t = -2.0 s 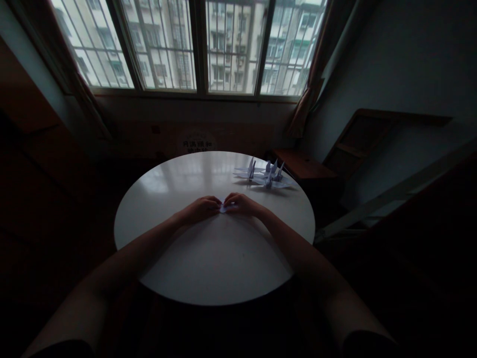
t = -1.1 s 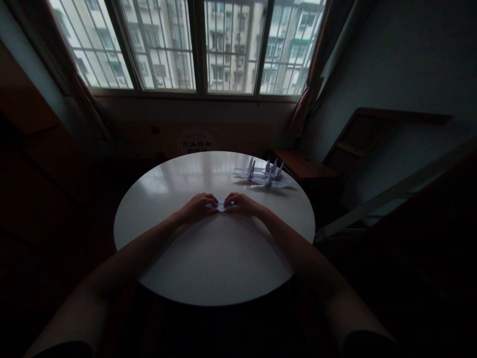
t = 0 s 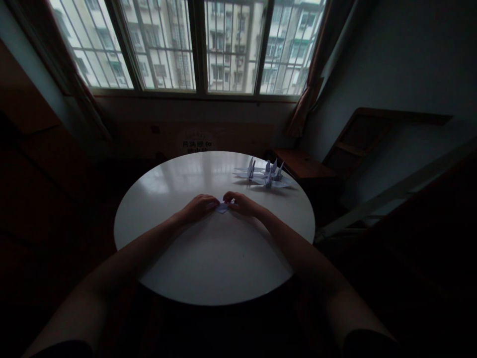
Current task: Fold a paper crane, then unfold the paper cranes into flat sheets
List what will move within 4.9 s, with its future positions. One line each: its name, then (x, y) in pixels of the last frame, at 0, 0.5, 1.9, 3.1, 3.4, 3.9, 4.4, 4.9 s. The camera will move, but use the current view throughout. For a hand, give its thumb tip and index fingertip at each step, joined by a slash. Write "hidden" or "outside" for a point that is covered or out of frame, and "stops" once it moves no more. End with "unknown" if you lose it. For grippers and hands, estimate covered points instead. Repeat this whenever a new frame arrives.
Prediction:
right hand: (228, 206)/(222, 203) (227, 208)/(223, 209) (231, 204)/(228, 206) (232, 205)/(232, 207) (237, 196)/(233, 197) (227, 211)/(224, 206) stops

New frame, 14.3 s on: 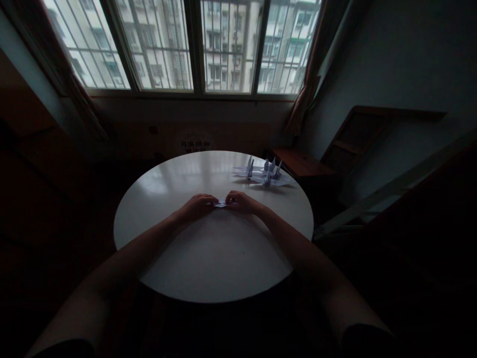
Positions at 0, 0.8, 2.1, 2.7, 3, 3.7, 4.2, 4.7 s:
right hand: (226, 208)/(226, 206) (225, 205)/(221, 203) (228, 204)/(226, 201) (229, 203)/(226, 199) (226, 204)/(228, 203) (229, 204)/(226, 201) (235, 203)/(224, 208) (228, 204)/(223, 202)

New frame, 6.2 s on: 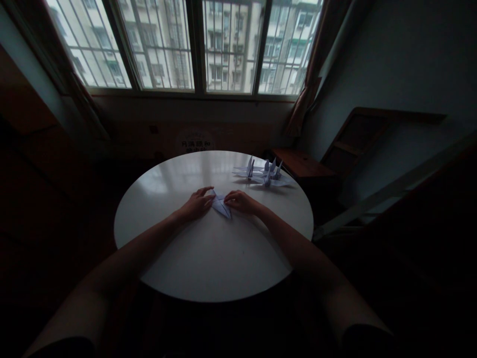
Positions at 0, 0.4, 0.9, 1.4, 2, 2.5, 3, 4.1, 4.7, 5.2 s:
left hand: (211, 202)/(217, 197) (212, 203)/(220, 195) (218, 206)/(222, 204) (219, 213)/(220, 206) stops

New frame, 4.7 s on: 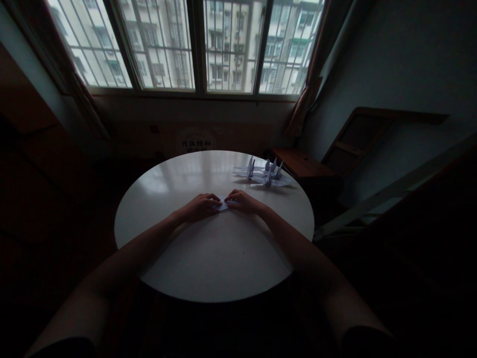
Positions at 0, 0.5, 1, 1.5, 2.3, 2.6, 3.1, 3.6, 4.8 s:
left hand: (218, 212)/(224, 206) (219, 212)/(224, 206) (219, 211)/(224, 206) (218, 211)/(223, 206) (218, 212)/(220, 208) (218, 212)/(220, 208) (215, 211)/(217, 207) (217, 211)/(217, 209) (213, 204)/(214, 206)

